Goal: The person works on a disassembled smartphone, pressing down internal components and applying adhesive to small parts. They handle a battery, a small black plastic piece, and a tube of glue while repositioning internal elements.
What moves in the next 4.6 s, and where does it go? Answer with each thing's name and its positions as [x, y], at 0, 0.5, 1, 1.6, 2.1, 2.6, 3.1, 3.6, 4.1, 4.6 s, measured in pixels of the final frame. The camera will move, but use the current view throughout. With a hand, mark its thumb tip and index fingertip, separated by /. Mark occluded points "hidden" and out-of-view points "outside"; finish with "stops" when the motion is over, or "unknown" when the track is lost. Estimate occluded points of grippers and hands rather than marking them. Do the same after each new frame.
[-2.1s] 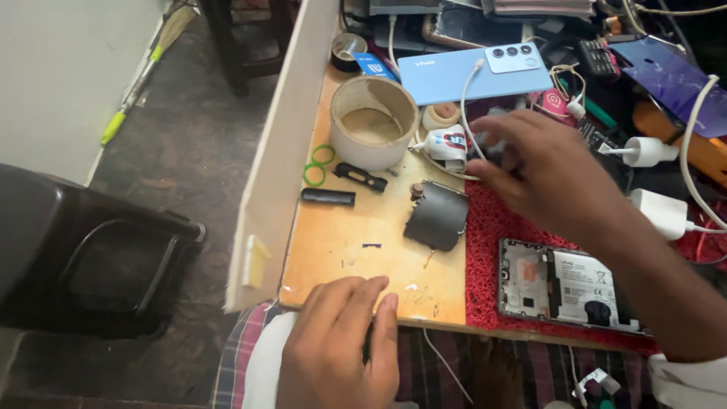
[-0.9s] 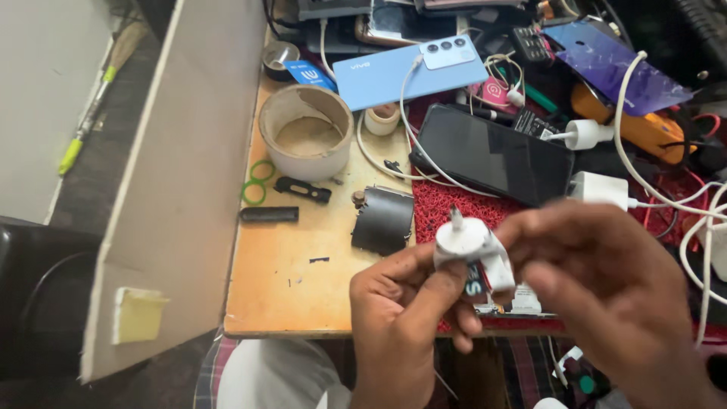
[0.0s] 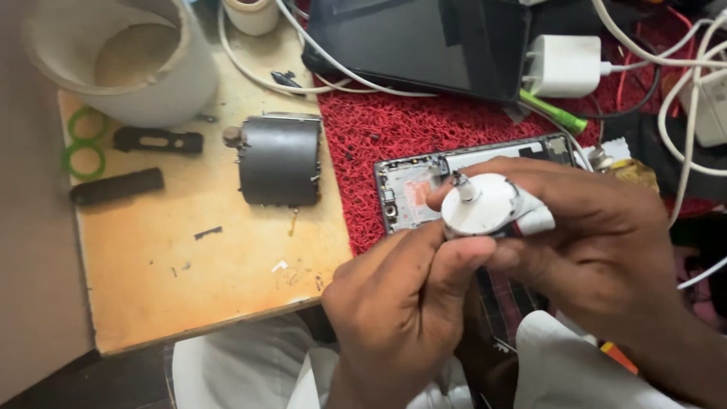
white glue tube: [495, 209] [607, 197] [597, 240] [577, 253] [538, 241] [504, 216] [517, 198] [569, 241] [554, 263] [557, 267]
tiny black plastic strip: [208, 233] [208, 233] [208, 233] [208, 233] [208, 233] [208, 233] [208, 240] [323, 247] [453, 256] [464, 246]
left hand: [489, 236]/[459, 218] [442, 274]/[407, 163] [592, 297]/[545, 218] [581, 295]/[533, 222] [548, 288]/[499, 216] [217, 291]/[186, 248] [188, 256]/[178, 246] [388, 258]/[384, 239] [430, 272]/[405, 240] [440, 272]/[415, 239]
right hand: [485, 255]/[462, 189] [593, 223]/[581, 171] [591, 259]/[555, 216] [576, 273]/[553, 219] [543, 258]/[526, 211] [475, 210]/[468, 161] [519, 208]/[515, 150] [538, 226]/[541, 162] [541, 235]/[542, 169] [536, 232]/[537, 169]

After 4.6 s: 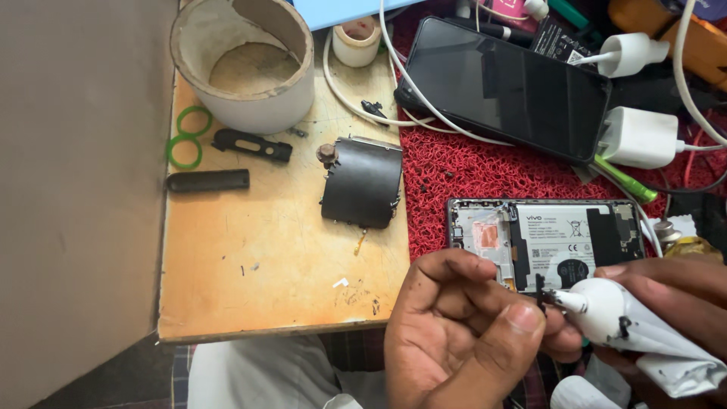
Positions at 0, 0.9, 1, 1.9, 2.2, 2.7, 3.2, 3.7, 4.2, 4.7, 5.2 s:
white glue tube: [636, 329] [620, 343] [615, 346] [532, 137] [466, 168] stops
tiny black plastic strip: [540, 291] [533, 285] [534, 285] [379, 269] [403, 288] [478, 294] [467, 283] [462, 297] [492, 303] [507, 299] [508, 297]
left hand: [520, 312]/[489, 274] [517, 307]/[483, 276] [514, 309]/[479, 276] [372, 283]/[337, 267] [394, 304]/[348, 281] [464, 305]/[416, 302] [457, 291]/[404, 287] [444, 299]/[402, 277] [468, 315]/[424, 316] [486, 321]/[435, 327] [491, 312]/[428, 345]
right hand: [602, 289]/[609, 228] [610, 288]/[617, 228] [610, 288]/[617, 228] [536, 173]/[543, 119] [519, 216]/[506, 171] [525, 306]/[481, 286] [606, 312]/[565, 304] [556, 359]/[530, 283] [544, 356]/[519, 288] [557, 347]/[523, 301] [554, 340]/[519, 298]

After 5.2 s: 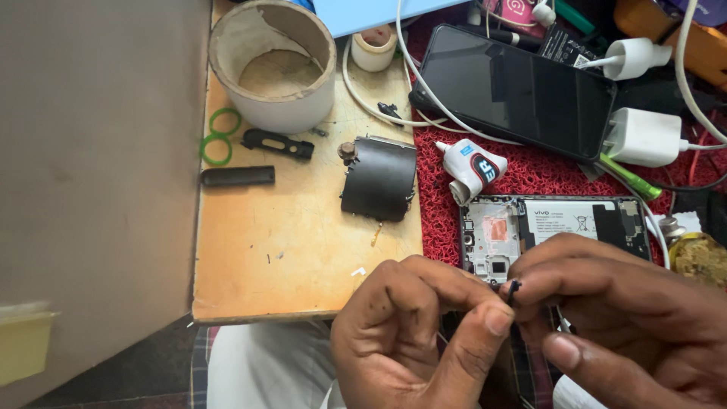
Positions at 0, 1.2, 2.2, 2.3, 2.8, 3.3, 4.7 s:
tiny black plastic strip: [512, 292] [526, 283] [350, 275] [314, 284] [424, 305] [504, 319] hidden
left hand: [495, 306]/[434, 336] [513, 298]/[452, 362] [340, 305]/[283, 389] [301, 315]/[246, 403] [390, 332]/[366, 344] [489, 335]/[468, 302] [479, 259]/[490, 204]
right hand: [557, 335]/[524, 295] [588, 305]/[543, 287] [493, 345]/[470, 298] [465, 351]/[439, 293] [563, 329]/[535, 293] [534, 322]/[523, 320] [612, 185]/[640, 174]

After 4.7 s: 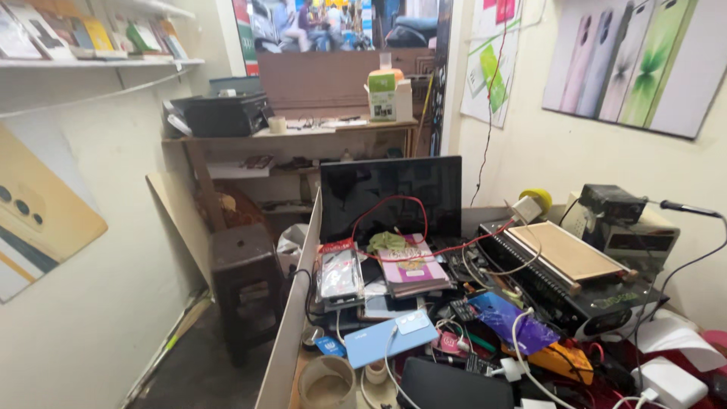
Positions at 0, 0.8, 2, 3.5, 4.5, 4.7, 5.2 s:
opened smartphone with exposed battery: hidden [504, 363] outside [504, 404] stops
left hand: outside/[436, 370] [475, 402]/[459, 366] [472, 393]/[456, 369] [470, 398]/[473, 365] [474, 393]/[472, 369] [477, 392]/[473, 367] [479, 388]/[471, 364]
right hand: [502, 355]/[511, 347] [551, 386]/[561, 380] outside/[516, 392] [526, 408]/[509, 385] [513, 401]/[501, 374] [514, 402]/[503, 380] [528, 398]/[516, 344]

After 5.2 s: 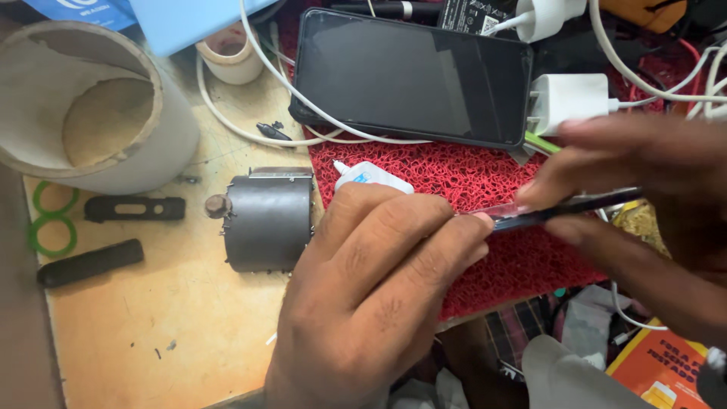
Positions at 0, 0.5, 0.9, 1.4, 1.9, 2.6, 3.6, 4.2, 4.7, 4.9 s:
opened smartphone with exposed battery: [494, 219] [498, 222] [490, 227] [495, 222] [508, 222] [494, 232] [505, 227] [492, 224] [495, 234] [493, 235]
left hand: [489, 252]/[482, 212] [491, 259]/[483, 219] [474, 283]/[507, 229] [468, 272]/[501, 224] [471, 272]/[494, 218] [486, 247]/[482, 205] [476, 257]/[480, 226] [463, 275]/[500, 225] [485, 248]/[490, 209] [484, 249]/[484, 212]
right hand: [562, 224]/[576, 131] [544, 236]/[564, 200] [552, 236]/[609, 188] [544, 227]/[585, 191] [543, 218]/[598, 195] [542, 236]/[566, 224] [546, 236]/[633, 190] [545, 254]/[588, 246] [537, 244]/[594, 244] [540, 271]/[565, 251]

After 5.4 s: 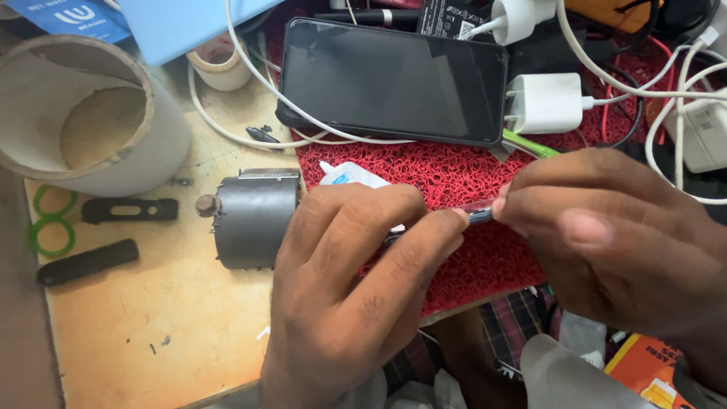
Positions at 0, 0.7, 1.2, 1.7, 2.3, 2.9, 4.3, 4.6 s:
left hand: [447, 245]/[447, 213] [447, 257]/[471, 214] [452, 259]/[470, 210] [452, 228]/[450, 195] [455, 231]/[433, 208] [455, 233]/[435, 210] [445, 273]/[462, 221] [448, 272]/[460, 223]
right hand: [515, 218]/[559, 192] [512, 224]/[561, 200] [509, 229]/[545, 210] [519, 221]/[562, 183] [501, 243]/[509, 214] [512, 220]/[555, 212] [516, 229]/[494, 131] [504, 226]/[427, 127]

